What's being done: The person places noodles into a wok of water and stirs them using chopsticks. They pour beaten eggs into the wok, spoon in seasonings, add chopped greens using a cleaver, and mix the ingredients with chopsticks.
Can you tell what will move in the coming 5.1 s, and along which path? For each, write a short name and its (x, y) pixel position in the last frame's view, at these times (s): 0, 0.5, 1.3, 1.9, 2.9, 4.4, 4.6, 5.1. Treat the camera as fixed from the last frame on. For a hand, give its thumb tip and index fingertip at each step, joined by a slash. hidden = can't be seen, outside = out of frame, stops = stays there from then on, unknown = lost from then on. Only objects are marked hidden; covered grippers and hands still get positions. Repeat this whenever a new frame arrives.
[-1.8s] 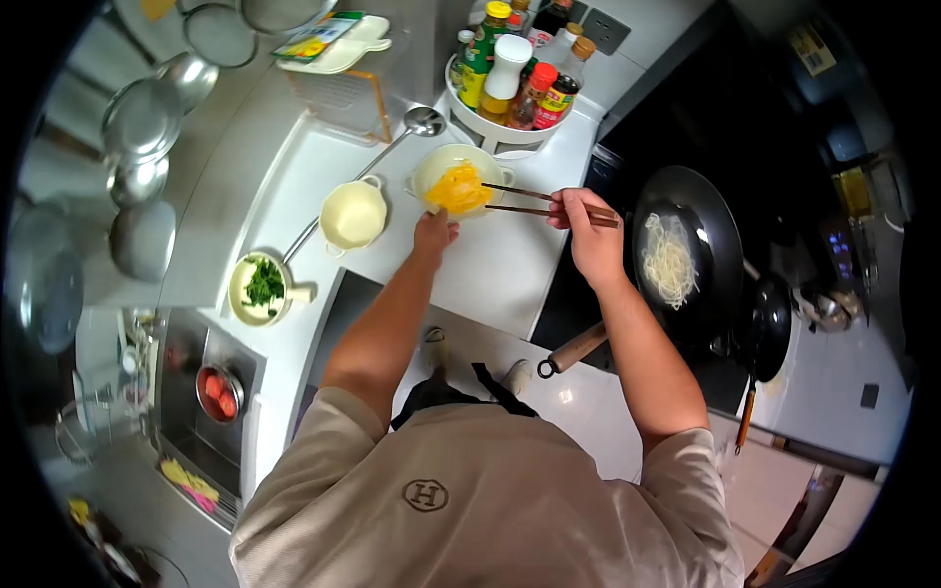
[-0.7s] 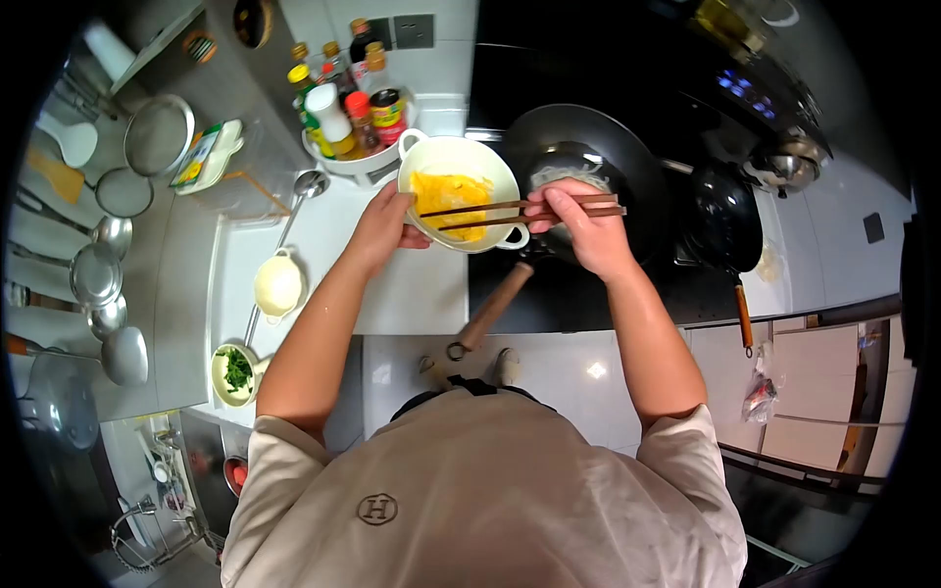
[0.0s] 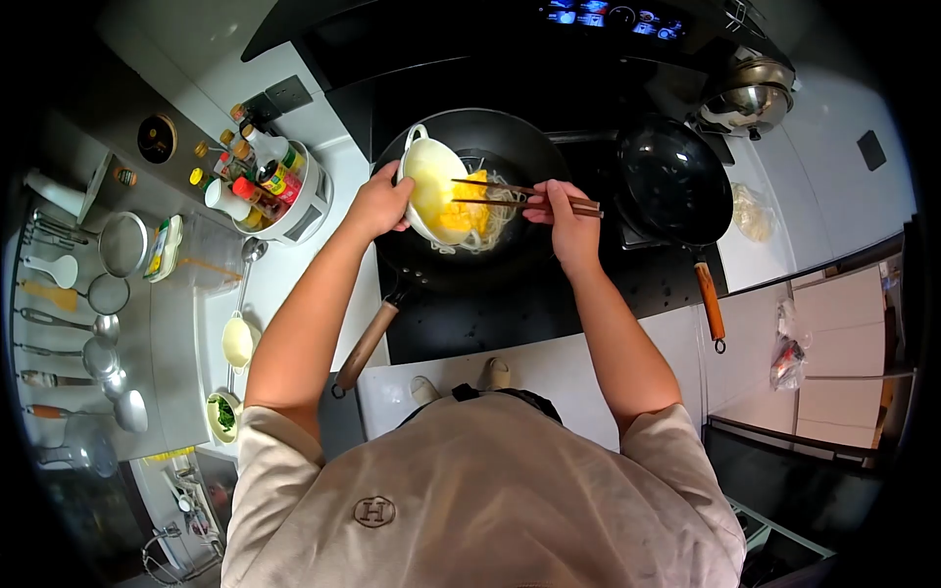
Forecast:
cream two-handled bowl: (437, 191) (437, 175) (450, 170) (465, 183) (344, 208) (360, 220) (318, 248) (207, 494)
pair of brown chopsticks: (526, 198) (495, 183) (513, 205) (523, 207) (519, 191) (537, 219) (430, 198) (194, 478)
left hand: (408, 180)/(399, 167) (402, 171)/(394, 148) (430, 172)/(436, 122) (433, 188)/(443, 135) (310, 242)/(321, 233) (325, 256)/(330, 237) (291, 289)/(294, 266) (219, 515)/(213, 500)
right hand: (551, 182)/(535, 188) (527, 168)/(511, 176) (530, 199)/(521, 202) (518, 204)/(515, 200) (519, 169)/(517, 181) (535, 205)/(534, 209) (477, 170)/(456, 180) (177, 466)/(187, 467)

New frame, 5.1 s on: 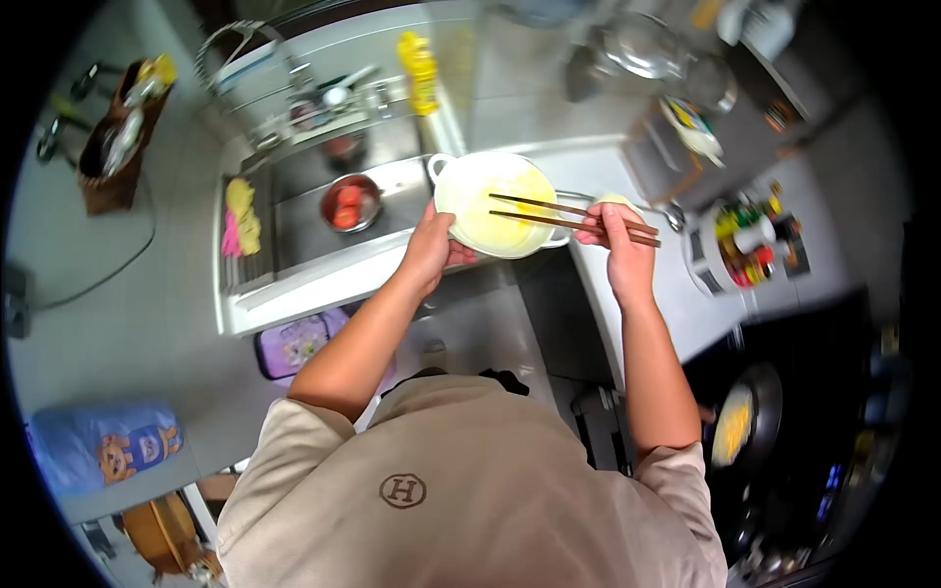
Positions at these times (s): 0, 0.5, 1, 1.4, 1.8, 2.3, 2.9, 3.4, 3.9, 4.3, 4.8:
cream two-handled bowl: (497, 204) (345, 189) (412, 214) (404, 211) (404, 211) (404, 211) (404, 211) hidden hidden hidden hidden
pair of brown chopsticks: (573, 218) (410, 160) (442, 147) (429, 143) (401, 160) (435, 241) (682, 349) (743, 503) (753, 454) stops
left hand: (452, 218)/(456, 197) (327, 205)/(321, 193) (398, 216)/(392, 214) (369, 185)/(369, 186) (317, 219)/(324, 214) (341, 318)/(349, 309) (569, 319)/(576, 325) (711, 432)/(721, 411) (693, 421)/(694, 403) stops
right hand: (609, 204)/(591, 210) (425, 141)/(418, 152) (450, 137)/(445, 145) (439, 133)/(434, 140) (419, 142)/(410, 150) (452, 227)/(441, 233) (693, 355)/(682, 349) (751, 509)/(746, 503) (763, 449)/(756, 449) (764, 439)/(757, 439) (761, 447)/(753, 445)

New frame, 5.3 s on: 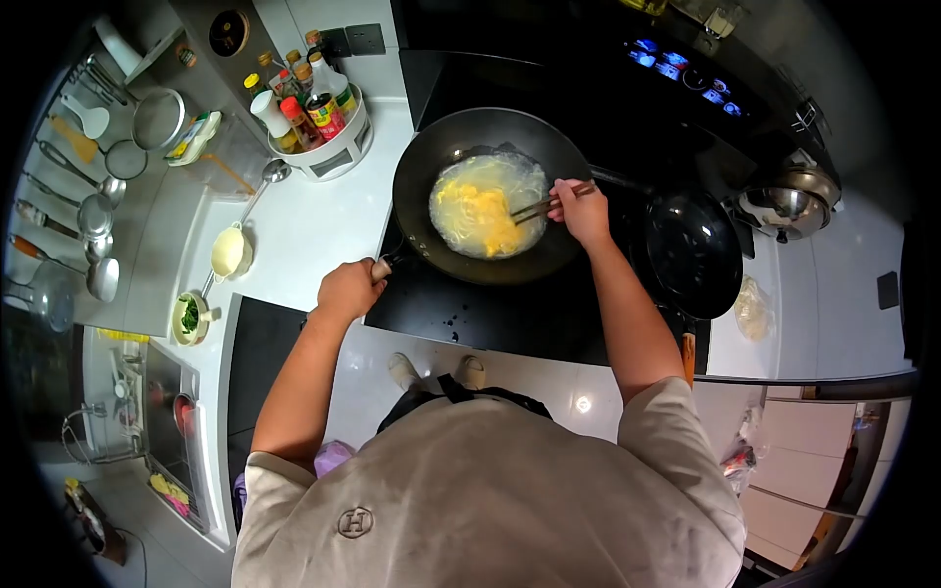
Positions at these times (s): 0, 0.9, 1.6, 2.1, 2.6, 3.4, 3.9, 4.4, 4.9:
pair of brown chopsticks: (551, 201) (527, 195) (549, 189) (532, 193) (535, 177) (542, 185) (616, 213) (597, 229) (284, 217)
left hand: (384, 283)/(368, 279) (381, 282)/(370, 279) (380, 282)/(369, 279) (380, 283)/(369, 280) (382, 282)/(369, 281) (384, 284)/(370, 280) (392, 263)/(368, 233) (381, 240)/(370, 225) (237, 271)/(246, 272)
right hand: (560, 182)/(554, 192) (536, 175)/(532, 185) (552, 172)/(548, 181) (536, 176)/(532, 187) (541, 164)/(534, 171) (548, 169)/(542, 175) (622, 206)/(616, 206) (605, 222)/(605, 221) (273, 244)/(273, 241)

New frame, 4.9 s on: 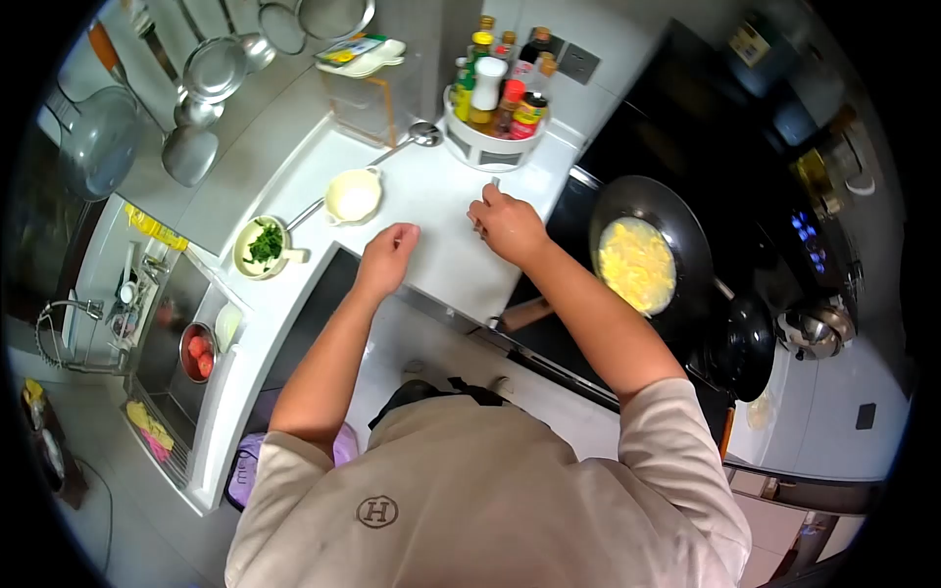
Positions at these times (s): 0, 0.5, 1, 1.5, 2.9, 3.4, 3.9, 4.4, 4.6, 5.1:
pair of brown chopsticks: (490, 198) (435, 230) (427, 245) stops
clear seasoning box with hinged lid: hidden hidden hidden (873, 236) (847, 220) (845, 326) (738, 313) (665, 274) (651, 260) (630, 245)
left hand: (416, 230)/(413, 233) (359, 236)/(361, 239) (498, 179)/(503, 169) (764, 304)/(779, 278) (856, 194)/(833, 198) (835, 261)/(826, 290) (675, 264)/(679, 279) (597, 224)/(602, 243) (581, 210)/(584, 230) (559, 197)/(565, 217)
right hand: (480, 222)/(481, 218) (422, 244)/(426, 244) (592, 168)/(595, 179) (795, 331)/(818, 325) (863, 296)/(870, 290) (846, 340)/(838, 309) (748, 316)/(731, 288) (659, 296)/(662, 281) (671, 265)/(672, 257) (670, 284)/(672, 275)

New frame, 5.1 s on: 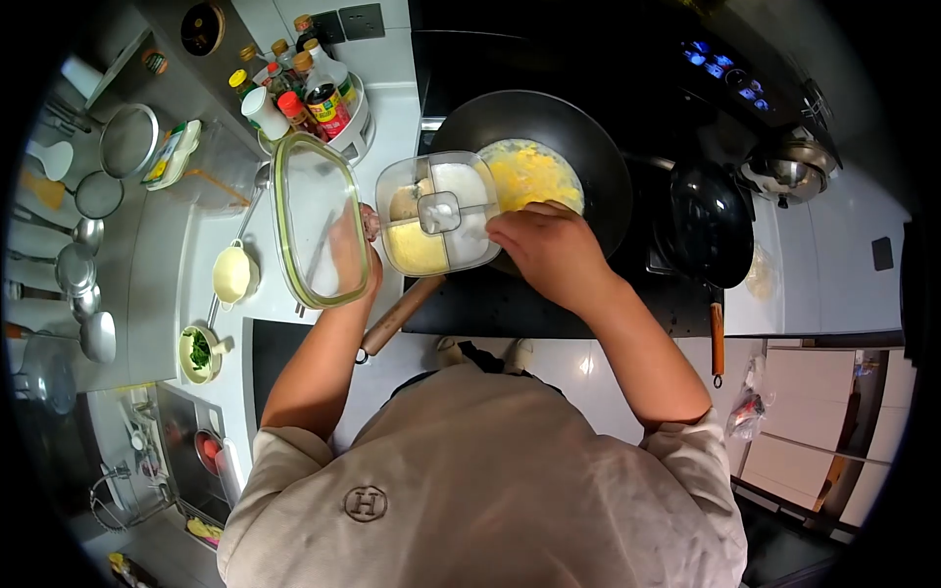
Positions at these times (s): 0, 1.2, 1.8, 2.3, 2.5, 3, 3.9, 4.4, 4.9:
clear seasoning box with hinged lid: (438, 213) (467, 203) (405, 202) (398, 204) (404, 200) (450, 191) (458, 201) (429, 207) (417, 200)
small white seasoning spoon: (482, 235) (528, 223) (573, 178) (565, 147) (572, 135) (502, 213) (487, 222) (561, 151) (589, 123)
left hand: (346, 200)/(366, 215) (366, 197)/(384, 209) (317, 218)/(330, 224) (309, 219)/(322, 231) (313, 213)/(328, 226) (349, 190)/(368, 202) (360, 195)/(376, 210) (336, 207)/(353, 219) (327, 208)/(341, 215)
right hand: (504, 240)/(499, 229) (546, 215)/(543, 213) (591, 182)/(590, 176) (579, 156)/(579, 149) (588, 147)/(585, 138) (530, 221)/(519, 209) (504, 218)/(499, 217) (586, 160)/(582, 152) (593, 142)/(594, 135)

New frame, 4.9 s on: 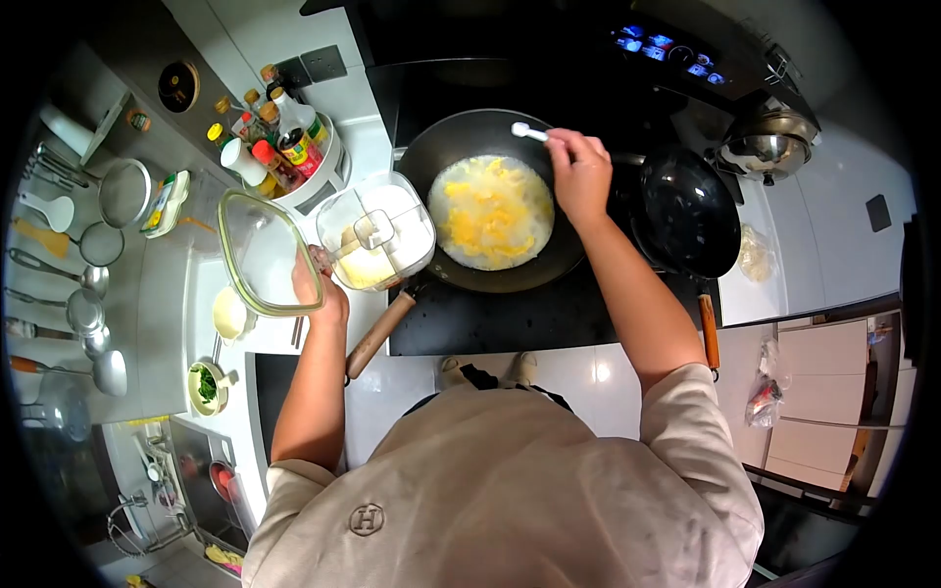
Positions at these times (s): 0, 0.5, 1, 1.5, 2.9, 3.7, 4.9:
clear seasoning box with hinged lid: (375, 231) (400, 209) (460, 219) (456, 229) (396, 211) (664, 161) (774, 46)
small white seasoning spoon: (531, 132) (473, 155) (494, 178) (477, 192) (478, 142) hidden hidden
left hand: (300, 246)/(312, 252) (314, 217)/(331, 229) (367, 206)/(385, 222) (362, 217)/(382, 234) (309, 222)/(327, 230) (595, 89)/(613, 131) (736, 82)/(738, 64)
right hand: (538, 150)/(537, 143) (509, 162)/(499, 152) (522, 189)/(510, 176) (491, 194)/(486, 187) (516, 152)/(505, 140) (720, 182)/(714, 160) (746, 94)/(770, 78)

